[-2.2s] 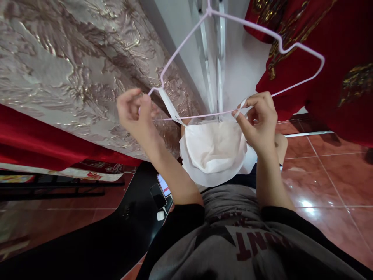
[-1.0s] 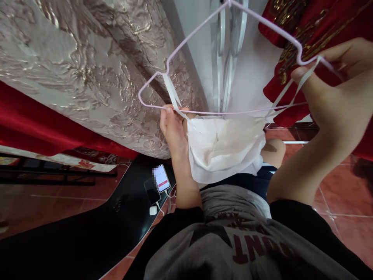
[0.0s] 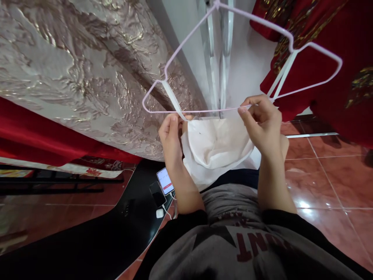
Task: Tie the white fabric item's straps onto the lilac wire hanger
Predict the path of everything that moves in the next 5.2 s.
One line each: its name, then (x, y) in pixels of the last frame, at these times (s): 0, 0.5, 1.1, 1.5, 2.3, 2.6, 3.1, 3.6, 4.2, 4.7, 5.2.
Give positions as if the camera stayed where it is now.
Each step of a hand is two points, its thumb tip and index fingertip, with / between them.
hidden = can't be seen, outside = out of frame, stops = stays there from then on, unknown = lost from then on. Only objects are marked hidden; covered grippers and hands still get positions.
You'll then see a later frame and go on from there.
lilac wire hanger: (230, 62) (225, 64) (214, 63) (215, 63) (222, 63) (219, 65) (222, 66) (225, 65) (237, 65) (227, 64) (219, 62)
white fabric garment with straps: (218, 149) (219, 150) (221, 146) (221, 146) (229, 147) (222, 152) (211, 152) (210, 152) (220, 150) (218, 150) (233, 143)
left hand: (175, 112)/(183, 116) (103, 107)/(130, 90) (167, 107)/(173, 113) (164, 108)/(170, 113) (169, 111)/(175, 114) (170, 109)/(175, 115) (144, 127)/(144, 128) (136, 83)/(140, 82) (155, 88)/(161, 103) (181, 108)/(182, 109) (182, 106)/(183, 113)
right hand: (239, 108)/(242, 112) (241, 106)/(242, 110) (262, 98)/(264, 91) (271, 70)/(262, 80) (343, 83)/(321, 82) (247, 110)/(250, 104) (247, 106)/(251, 107) (245, 110)/(252, 109) (250, 109)/(258, 107) (243, 114)/(252, 107) (262, 92)/(265, 72)

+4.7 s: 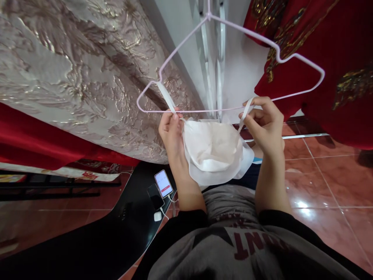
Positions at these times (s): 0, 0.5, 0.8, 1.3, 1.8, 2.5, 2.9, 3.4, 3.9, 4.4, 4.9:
lilac wire hanger: (221, 68) (213, 66) (212, 68) (217, 69) (216, 70) (221, 71) (221, 69) (206, 68) (207, 69) (206, 71) (212, 70)
white fabric garment with straps: (214, 151) (229, 143) (223, 143) (220, 146) (216, 149) (215, 147) (211, 148) (213, 147) (216, 149) (215, 150) (227, 150)
left hand: (178, 111)/(179, 112) (179, 109)/(179, 115) (176, 110)/(177, 115) (176, 111)/(178, 119) (179, 112)/(181, 117) (98, 100)/(123, 89) (150, 113)/(151, 110) (170, 107)/(175, 113) (167, 105)/(174, 114) (167, 106)/(172, 114) (174, 105)/(177, 114)
right hand: (238, 116)/(246, 110) (255, 95)/(257, 76) (309, 67)/(307, 52) (271, 62)/(271, 59) (228, 110)/(231, 113) (231, 109)/(235, 112) (227, 109)/(232, 113) (248, 100)/(249, 100) (254, 93)/(258, 103) (260, 78)/(250, 72) (239, 108)/(242, 96)

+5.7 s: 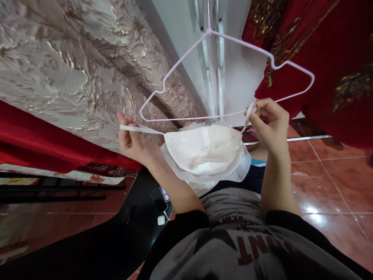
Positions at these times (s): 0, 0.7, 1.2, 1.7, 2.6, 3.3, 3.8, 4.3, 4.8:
lilac wire hanger: (221, 78) (218, 78) (219, 77) (215, 76) (217, 76) (213, 77) (221, 76) (219, 78) (210, 78)
white fabric garment with straps: (205, 156) (212, 155) (215, 152) (218, 150) (219, 151) (216, 151) stops
left hand: (135, 124)/(127, 119) (148, 91)/(155, 98) (167, 113)/(163, 110) (172, 115)/(170, 119) (169, 116)/(170, 119) (173, 116)/(171, 121) (183, 123)/(186, 122) (117, 112)/(126, 100) (171, 113)/(179, 116)
right hand: (244, 112)/(247, 113) (239, 117)/(245, 115) (235, 120)/(242, 115) (271, 107)/(285, 94) (265, 84)/(277, 83) (227, 120)/(229, 114) (226, 112)/(232, 115) (229, 114)/(234, 116) (232, 115)/(235, 111)

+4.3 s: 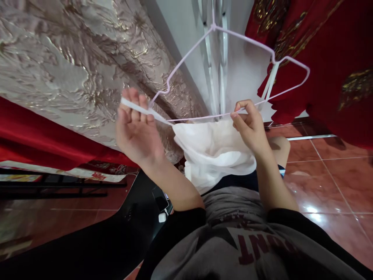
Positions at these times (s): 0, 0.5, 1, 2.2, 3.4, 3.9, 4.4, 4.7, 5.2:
lilac wire hanger: (223, 75) (213, 75) (210, 74) (214, 73) (226, 74) (220, 73) stops
white fabric garment with straps: (214, 151) (216, 152) (220, 150) (219, 153) (215, 152) (216, 150) (235, 145) (224, 149) (225, 149)
left hand: (119, 109)/(128, 97) (173, 111)/(181, 114) (170, 110)/(179, 119) (173, 115)/(177, 115) (156, 93)/(162, 102) (176, 111)/(178, 114) (174, 111)/(174, 120) (173, 114)/(173, 119) (174, 113)/(176, 119)
right hand: (231, 113)/(236, 115) (235, 114)/(238, 110) (255, 97)/(251, 97) (245, 103)/(242, 112) (242, 116)/(249, 114) (235, 121)/(240, 113) (306, 86)/(305, 81) (279, 78)/(282, 88) (270, 77)/(275, 81)

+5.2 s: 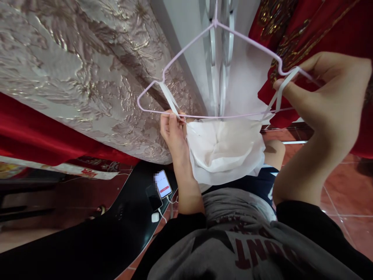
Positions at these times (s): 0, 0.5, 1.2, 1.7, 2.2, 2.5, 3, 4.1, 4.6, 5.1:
lilac wire hanger: (224, 75) (221, 73) (227, 74) (226, 75) (214, 75) (216, 74) (216, 75) (231, 76) (234, 77) (224, 72)
white fabric garment with straps: (225, 151) (222, 151) (219, 155) (208, 150) (221, 152) (221, 152) (234, 149) (212, 154) (218, 153) (227, 148)
left hand: (174, 111)/(175, 117) (176, 111)/(179, 117) (164, 116)/(179, 118) (158, 114)/(162, 111) (183, 109)/(184, 115) (181, 110)/(182, 112) (183, 112)/(184, 113) (163, 90)/(167, 84) (159, 104)/(161, 106) (167, 108)/(172, 115)
right hand: (273, 80)/(278, 85) (268, 95)/(265, 90) (229, 114)/(231, 119) (228, 115)/(229, 120) (267, 102)/(267, 97) (261, 99)/(259, 94) (333, 86)/(330, 80) (238, 122)/(243, 117) (236, 123)/(242, 118) (307, 101)/(314, 91)

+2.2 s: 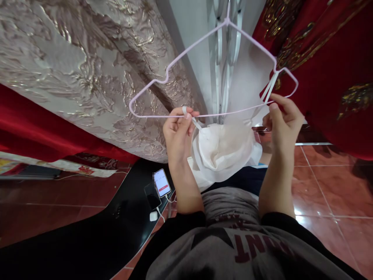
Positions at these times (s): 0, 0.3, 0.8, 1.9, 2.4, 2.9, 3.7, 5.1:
lilac wire hanger: (220, 73) (222, 73) (222, 73) (237, 75) (240, 76) (229, 71) (233, 72) (239, 71)
white fabric garment with straps: (224, 151) (224, 150) (238, 148) (216, 152) (221, 152) (231, 147) (226, 149) (229, 154)
left hand: (188, 107)/(189, 112) (186, 108)/(187, 110) (188, 110)/(188, 111) (169, 87)/(173, 81) (163, 101)/(164, 103) (171, 105)/(175, 113) (171, 103)/(174, 113) (161, 97)/(183, 94)
right hand: (271, 102)/(271, 97) (266, 99)/(264, 94) (337, 88)/(334, 82) (242, 121)/(247, 116) (240, 122)/(246, 118) (310, 102)/(319, 92) (289, 83)/(288, 85) (241, 112)/(241, 117)

